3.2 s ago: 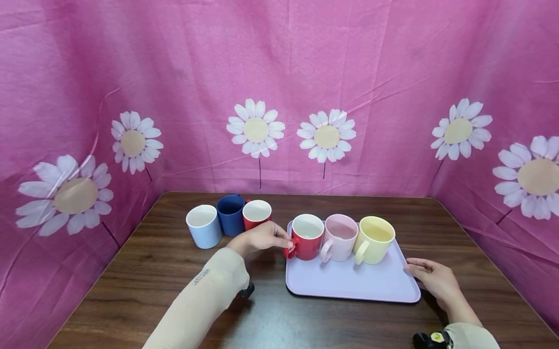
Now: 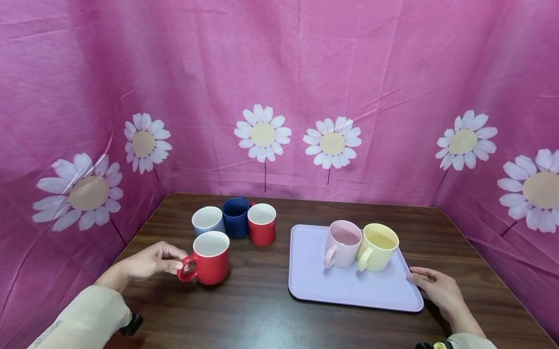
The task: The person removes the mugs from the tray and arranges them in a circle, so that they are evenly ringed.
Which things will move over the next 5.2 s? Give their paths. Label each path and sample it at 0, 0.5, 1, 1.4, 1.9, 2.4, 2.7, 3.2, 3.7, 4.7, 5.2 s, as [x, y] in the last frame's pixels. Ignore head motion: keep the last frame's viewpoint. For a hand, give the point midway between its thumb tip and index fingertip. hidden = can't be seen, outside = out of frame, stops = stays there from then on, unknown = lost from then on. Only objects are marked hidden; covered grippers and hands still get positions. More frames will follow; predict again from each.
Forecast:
red mug with white interior: [211, 257] [202, 254] stops
left hand: [188, 273] [180, 269] [177, 269] [175, 272] [176, 271] [170, 247] [173, 228] [197, 215] [234, 220] [297, 245] [319, 254]

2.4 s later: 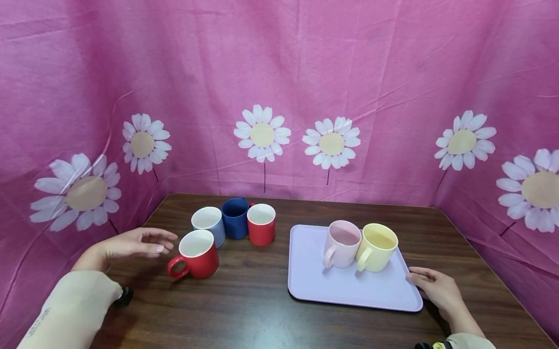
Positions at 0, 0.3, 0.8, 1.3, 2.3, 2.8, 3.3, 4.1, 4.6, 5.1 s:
left hand: [169, 247] [172, 228] [196, 215] [233, 220] [296, 245] [319, 254] [333, 261] [338, 259] [334, 261] [326, 262]

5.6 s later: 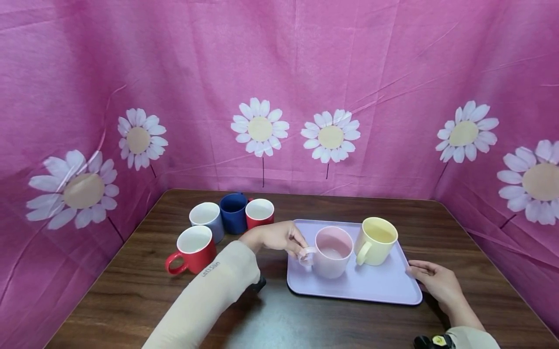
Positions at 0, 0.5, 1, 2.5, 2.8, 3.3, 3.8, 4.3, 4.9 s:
pink mug: [333, 252] [311, 255] [288, 258] [230, 263] [228, 263] stops
left hand: [313, 258] [290, 261] [266, 266] [211, 284] [210, 283] [206, 283] [204, 281] [192, 272] [189, 233]

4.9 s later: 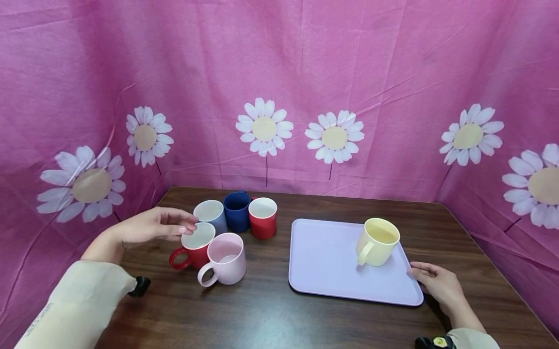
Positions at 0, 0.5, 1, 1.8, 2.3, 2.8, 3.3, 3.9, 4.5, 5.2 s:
left hand: [193, 229] [224, 219] [266, 228] [322, 244] [349, 252] [369, 255] [376, 255] [378, 257] [371, 257] [358, 257]

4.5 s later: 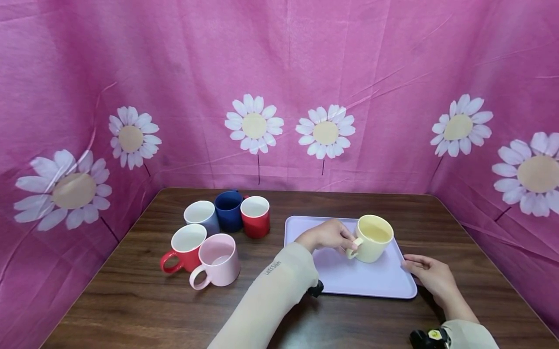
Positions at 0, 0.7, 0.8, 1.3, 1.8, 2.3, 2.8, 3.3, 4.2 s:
yellow mug: [372, 238] [365, 243] [363, 243] [348, 244] [321, 247] [295, 245] [271, 245] [258, 245] [251, 242]
left hand: [365, 252] [352, 252] [349, 252] [332, 254] [306, 258] [285, 263] [273, 267] [269, 267] [264, 265]

